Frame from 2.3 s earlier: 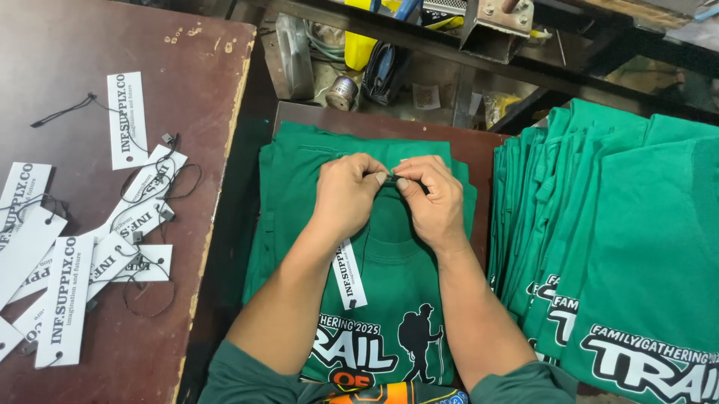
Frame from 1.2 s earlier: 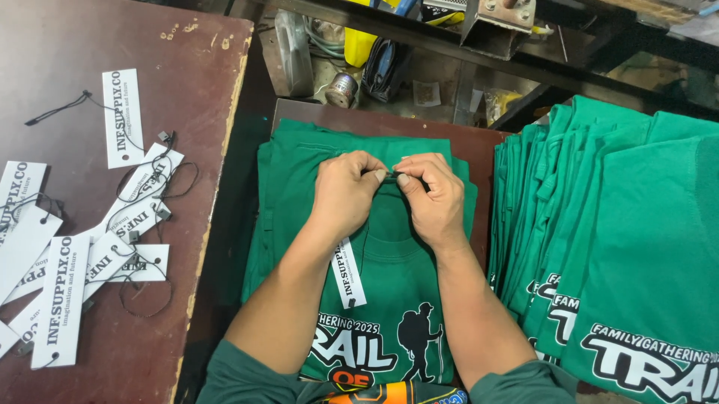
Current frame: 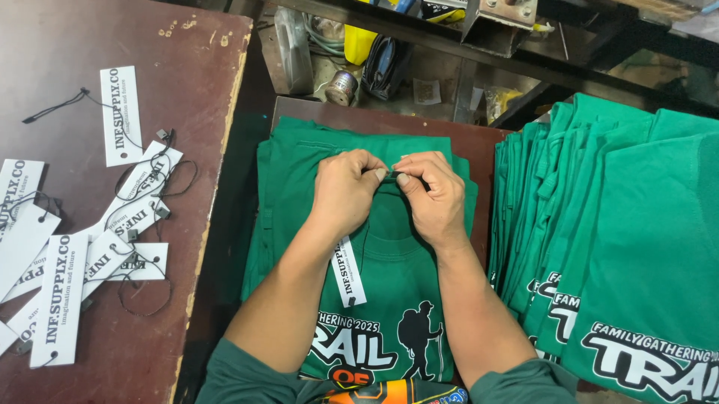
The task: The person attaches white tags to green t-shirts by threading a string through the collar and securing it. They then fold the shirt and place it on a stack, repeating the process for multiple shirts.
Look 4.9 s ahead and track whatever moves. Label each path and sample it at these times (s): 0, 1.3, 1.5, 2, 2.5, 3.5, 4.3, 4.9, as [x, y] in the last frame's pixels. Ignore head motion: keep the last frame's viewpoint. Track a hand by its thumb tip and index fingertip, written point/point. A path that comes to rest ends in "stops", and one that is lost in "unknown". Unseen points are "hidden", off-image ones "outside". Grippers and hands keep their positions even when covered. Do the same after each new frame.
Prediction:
left hand: [380, 171]/[383, 173] [382, 171]/[385, 172] [380, 169]/[384, 170] [381, 171]/[385, 173] [384, 175]/[386, 174] [370, 160]/[379, 161] [382, 173]/[385, 175] [387, 178]/[386, 176]

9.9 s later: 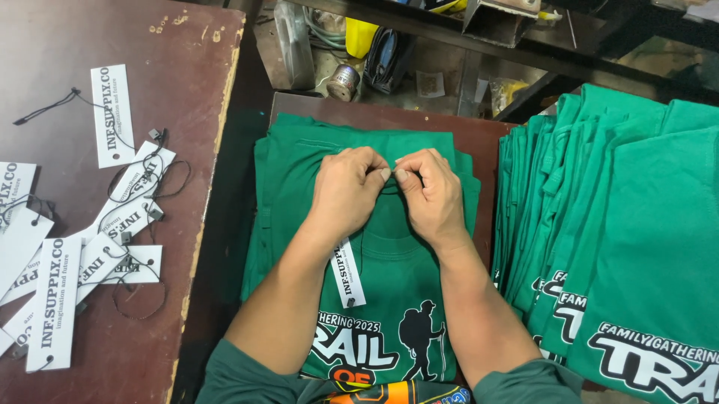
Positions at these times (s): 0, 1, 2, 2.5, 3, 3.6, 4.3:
white hang tag with black string: [346, 272] [385, 221] [376, 210] stops
left hand: [384, 173]/[385, 172] [370, 164]/[364, 159] [364, 135]/[345, 111] [430, 333]/[436, 311] [421, 348]/[426, 326] [422, 387]/[437, 363] [412, 383]/[430, 356]
right hand: [399, 167]/[399, 175] [486, 151]/[483, 153] [496, 228]/[488, 228] [487, 233]/[489, 220] [533, 269]/[522, 241] [497, 261]/[502, 226] [444, 223]/[456, 186]

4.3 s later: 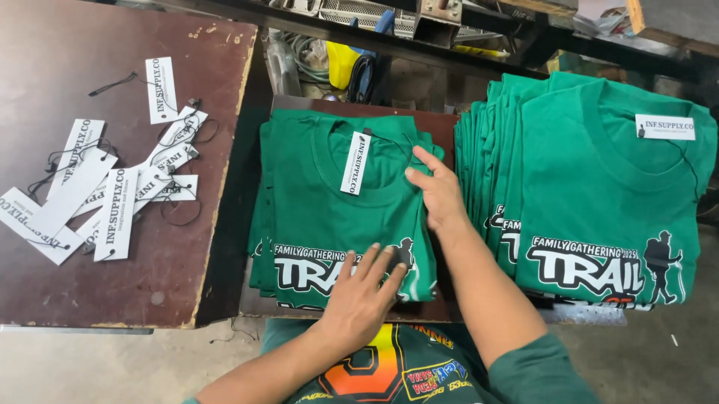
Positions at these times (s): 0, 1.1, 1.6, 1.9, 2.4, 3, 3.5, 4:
green printed t-shirt: [353, 210] [360, 211] [378, 191] [566, 131] [638, 194] [613, 195] [616, 197] [600, 194]
white hang tag with black string: [355, 163] [355, 163] [352, 148] [531, 54] [637, 120] stops
left hand: [390, 293]/[401, 266] [340, 302]/[370, 270] [358, 267]/[380, 244] [574, 237]/[599, 208] [667, 278]/[707, 222] [608, 177]/[615, 108] [591, 174]/[580, 111] [372, 105]/[344, 88]
right hand: [407, 171]/[415, 148] [412, 168]/[422, 145] [414, 126]/[413, 94] [624, 33]/outside [702, 157]/[713, 122] [679, 122]/[684, 121] outside [661, 87]/[678, 41]

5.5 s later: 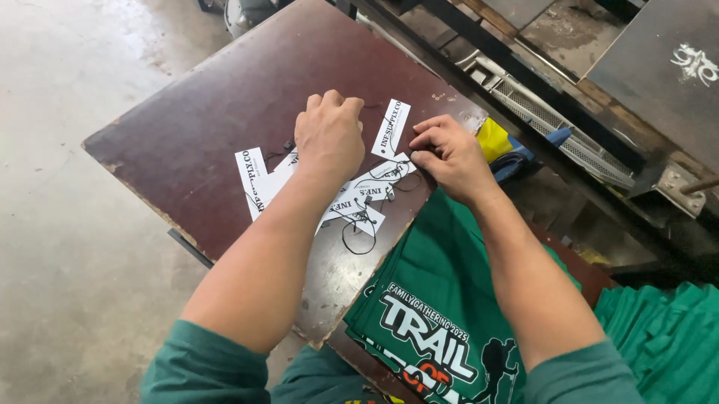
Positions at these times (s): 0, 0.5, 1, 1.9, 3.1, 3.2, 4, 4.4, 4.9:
white hang tag: [391, 128] [409, 132] [403, 135] [424, 181] stops
left hand: [352, 123]/[358, 110] [342, 118]/[354, 99] [382, 181]/[360, 128] [384, 144]/[380, 142] [372, 124]/[379, 118] [370, 134]/[376, 128] [346, 133]/[345, 124] [382, 97]/[377, 105] [326, 66]/[329, 81]
right hand: [414, 154]/[411, 144] [428, 137]/[424, 129] [423, 142]/[406, 128] [427, 198]/[428, 200] [466, 112]/[463, 110] [465, 113]/[460, 108] [451, 111]/[439, 101] [381, 145]/[384, 85] [383, 151]/[378, 139]

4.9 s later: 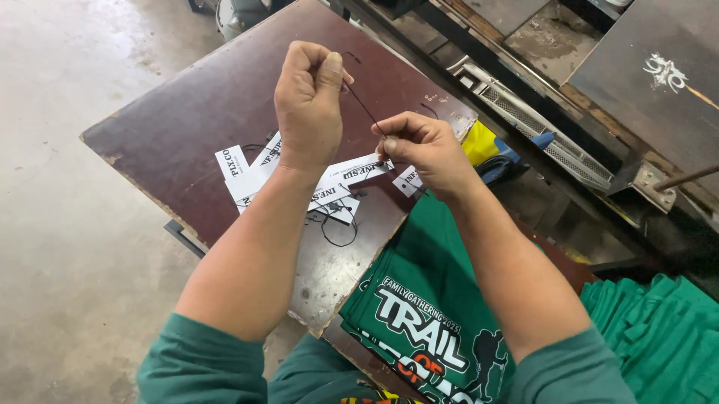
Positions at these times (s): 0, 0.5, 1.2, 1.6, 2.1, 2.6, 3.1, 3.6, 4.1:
white hang tag with black string: [359, 172] [382, 143] [372, 109] [357, 120] [362, 130] [379, 103] [493, 188] [470, 286] [420, 289]
left hand: [333, 58]/[335, 72] [380, 137]/[377, 133] [373, 112]/[380, 83] [368, 92]/[394, 69] [368, 89]/[373, 115] [369, 76]/[366, 89] [455, 136]/[440, 98] [523, 250]/[519, 247] [450, 252]/[442, 237]
right hand: [383, 143]/[378, 131] [399, 99]/[399, 87] [418, 113]/[416, 99] [421, 98]/[408, 69] [398, 88]/[397, 90] [413, 87]/[414, 92] [550, 184]/[557, 196] [551, 268]/[550, 260] [527, 273]/[525, 263]

